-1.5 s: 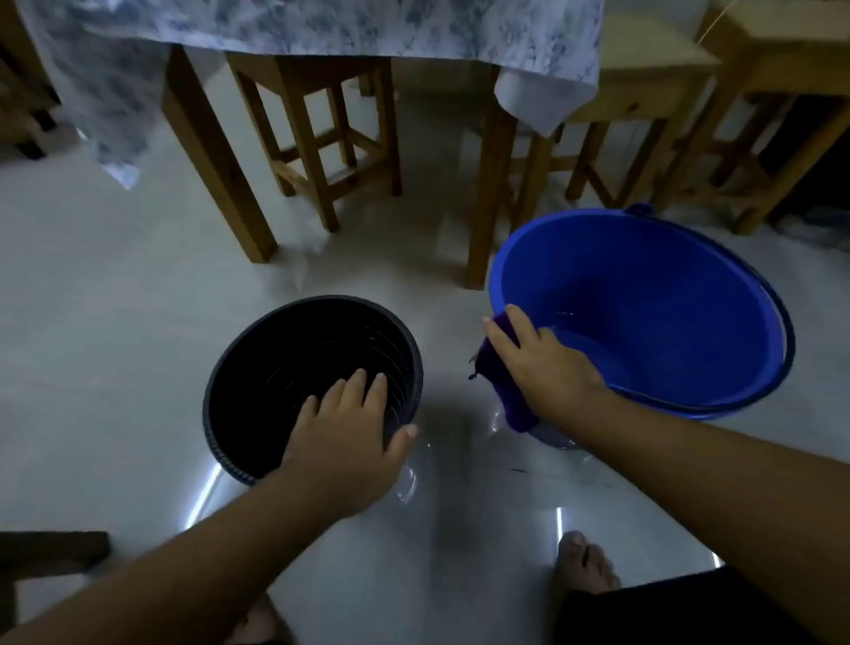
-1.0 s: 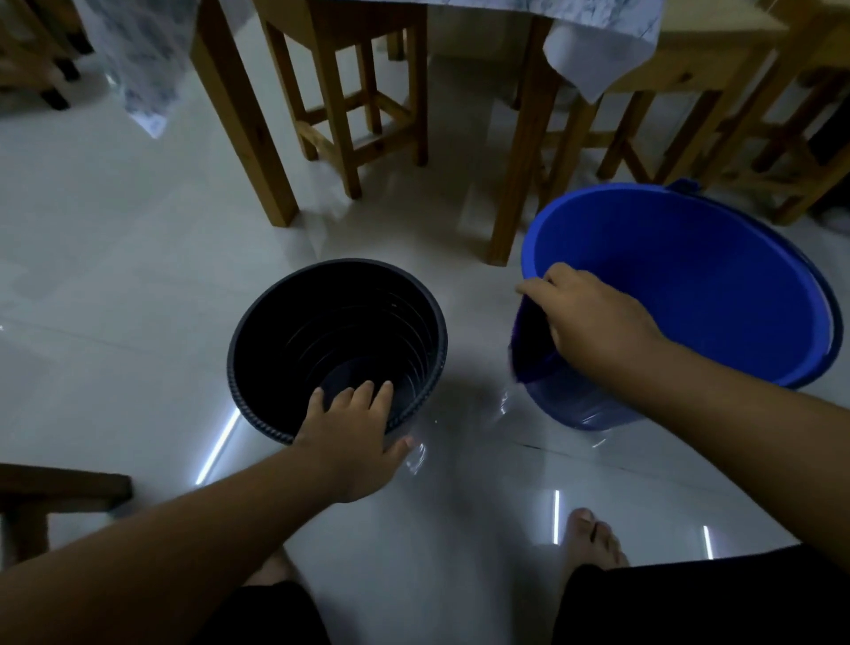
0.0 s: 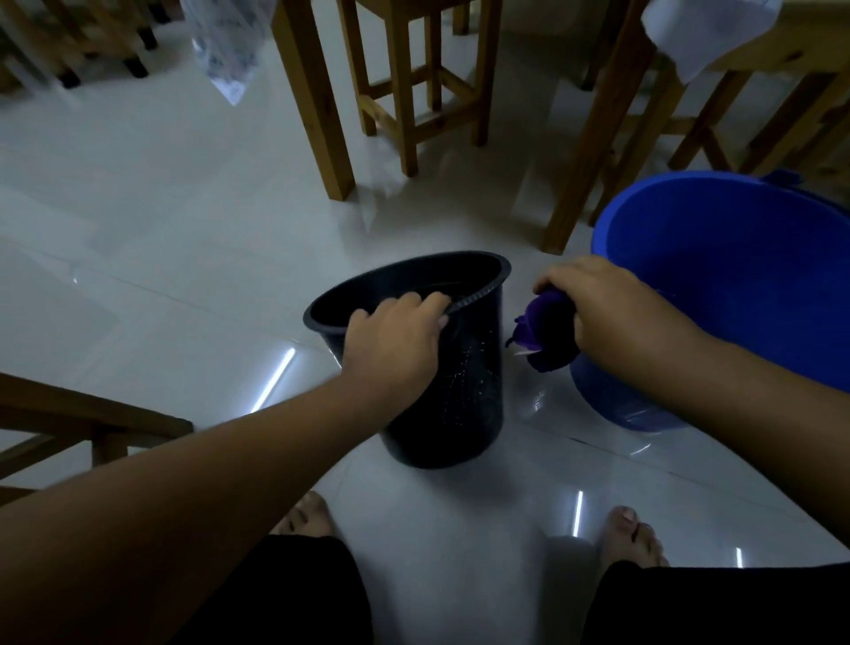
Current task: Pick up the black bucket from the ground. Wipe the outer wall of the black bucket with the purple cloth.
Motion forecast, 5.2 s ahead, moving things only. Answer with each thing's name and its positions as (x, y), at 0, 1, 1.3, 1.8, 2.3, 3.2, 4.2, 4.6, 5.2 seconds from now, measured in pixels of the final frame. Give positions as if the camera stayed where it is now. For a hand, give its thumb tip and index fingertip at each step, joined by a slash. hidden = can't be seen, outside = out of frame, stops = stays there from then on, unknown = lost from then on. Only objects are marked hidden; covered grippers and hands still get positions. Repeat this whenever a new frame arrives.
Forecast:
black bucket: (428, 359) (395, 406) (390, 407) (394, 407) (403, 418) stops
purple cloth: (546, 330) (443, 387) (442, 384) (435, 379) (442, 389) (438, 362) (434, 364) (430, 427) (434, 378)
left hand: (441, 312)/(443, 298) (396, 324)/(389, 309) (384, 325)/(377, 307) (385, 325)/(383, 307) (386, 343)/(387, 330) (385, 343)/(384, 327) (389, 344)/(387, 318) (393, 341)/(382, 321) (396, 343)/(380, 330)
right hand: (566, 323)/(533, 281) (394, 437)/(418, 374) (414, 436)/(424, 371) (417, 453)/(405, 393) (421, 460)/(413, 404) (408, 423)/(405, 383) (404, 415)/(403, 373) (405, 504)/(394, 453) (406, 444)/(397, 405)

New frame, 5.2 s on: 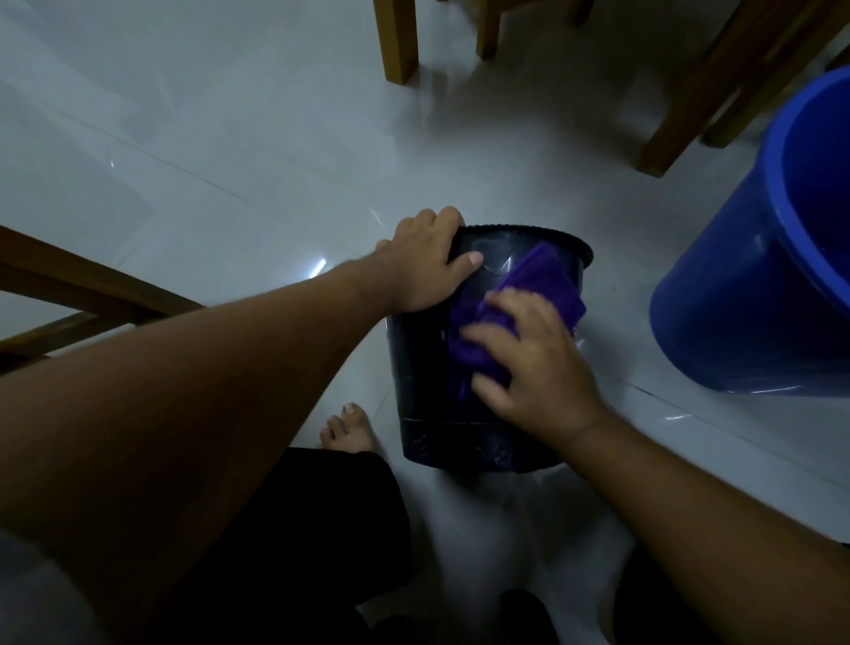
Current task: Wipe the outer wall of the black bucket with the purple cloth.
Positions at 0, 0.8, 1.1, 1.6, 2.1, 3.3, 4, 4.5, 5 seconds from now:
black bucket: (465, 348) (468, 335) (464, 335) (459, 333) (456, 334) (458, 329) (470, 328) (467, 335) (467, 335)
purple cloth: (518, 303) (504, 364) (506, 352) (501, 357) (497, 339) (513, 290) (514, 332) (515, 301) (513, 276)
left hand: (478, 255)/(455, 238) (447, 249)/(416, 242) (480, 251)/(465, 219) (455, 247)/(441, 226) (464, 248)/(426, 230) (468, 223)/(457, 211) (461, 232)/(454, 217) (463, 231)/(452, 221) (464, 236)/(441, 234)
right hand: (477, 374)/(469, 328) (475, 425)/(466, 374) (474, 414)/(465, 368) (472, 414)/(464, 360) (468, 383)/(465, 333) (460, 352)/(464, 305) (474, 398)/(469, 345) (476, 357)/(476, 310) (468, 329)/(470, 285)

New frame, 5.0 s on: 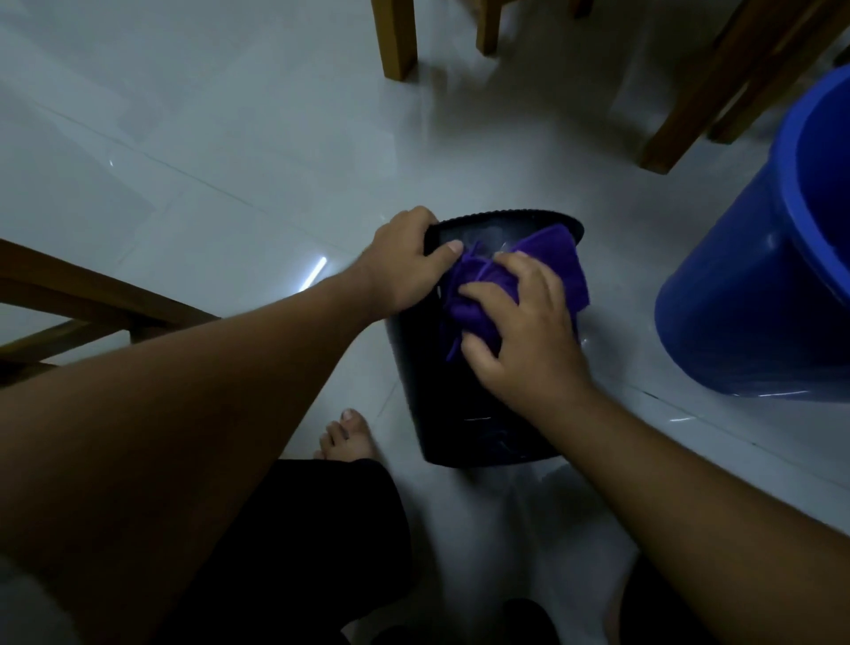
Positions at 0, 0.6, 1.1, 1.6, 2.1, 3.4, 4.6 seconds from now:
purple cloth: (515, 282) (524, 304) (509, 280) (508, 301) (500, 302) (476, 386) (487, 293)
left hand: (464, 241)/(440, 239) (487, 236)/(481, 219) (462, 245)/(457, 229) (475, 231)/(470, 226) (464, 226)/(443, 240) (479, 237)/(462, 249) (446, 229)/(468, 231)
right hand: (468, 338)/(471, 291) (476, 373)/(477, 324) (477, 325)/(484, 277) (477, 352)/(476, 304) (471, 350)/(465, 303) (446, 451)/(445, 367) (455, 341)/(469, 258)

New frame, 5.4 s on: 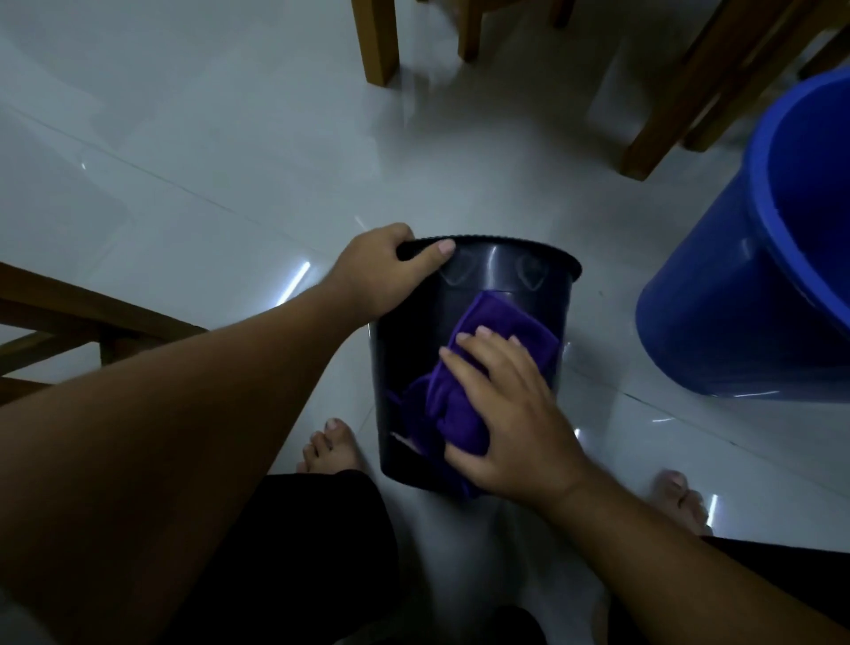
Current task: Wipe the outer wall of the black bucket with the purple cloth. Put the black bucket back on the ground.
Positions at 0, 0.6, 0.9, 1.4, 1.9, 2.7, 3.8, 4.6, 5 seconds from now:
black bucket: (462, 354) (460, 341) (465, 346) (463, 348) (455, 345) (443, 342) (430, 348) (467, 252) (474, 266)
purple cloth: (475, 378) (475, 368) (482, 361) (481, 375) (466, 385) (471, 309) (486, 368) (612, 364) (596, 385)
left hand: (445, 239)/(407, 265) (475, 246)/(445, 233) (461, 252)/(430, 243) (473, 254)/(463, 228) (452, 249)/(437, 230) (454, 236)/(438, 220) (446, 264)/(448, 238) (484, 356)/(512, 316) (524, 379)/(513, 359)
right hand: (446, 437)/(449, 346) (444, 429)/(448, 347) (460, 415)/(469, 327) (460, 436)/(462, 348) (451, 451)/(438, 363) (439, 352)/(463, 271) (491, 392)/(483, 337) (616, 327)/(615, 295) (591, 350)/(590, 308)

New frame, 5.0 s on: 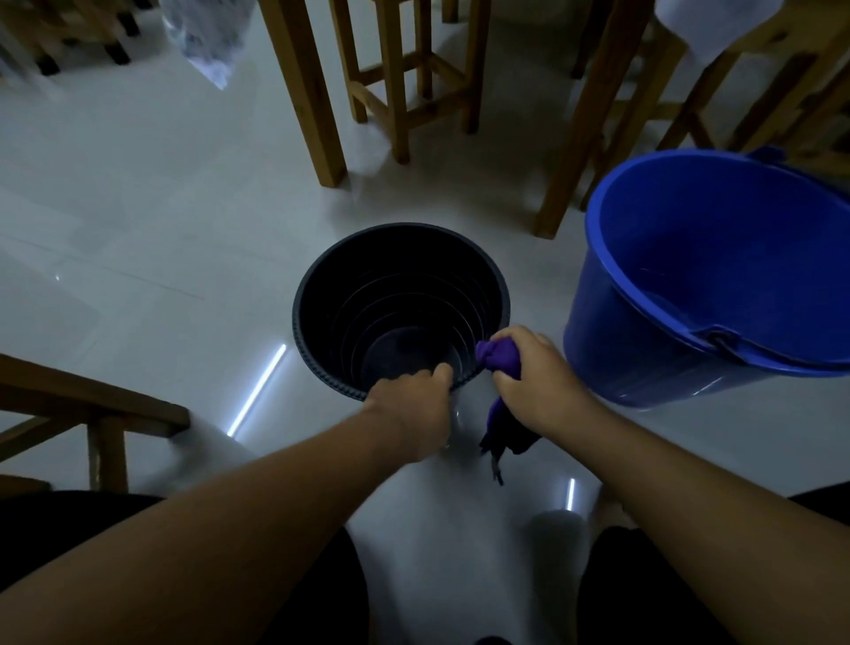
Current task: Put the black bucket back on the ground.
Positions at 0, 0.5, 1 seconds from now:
purple cloth: (505, 396) (566, 333) (600, 291)
left hand: (452, 401)/(442, 386) (526, 331)/(500, 311) (561, 292)/(546, 262)
right hand: (496, 369)/(491, 337) (577, 265)/(595, 242) (600, 318)/(649, 256)

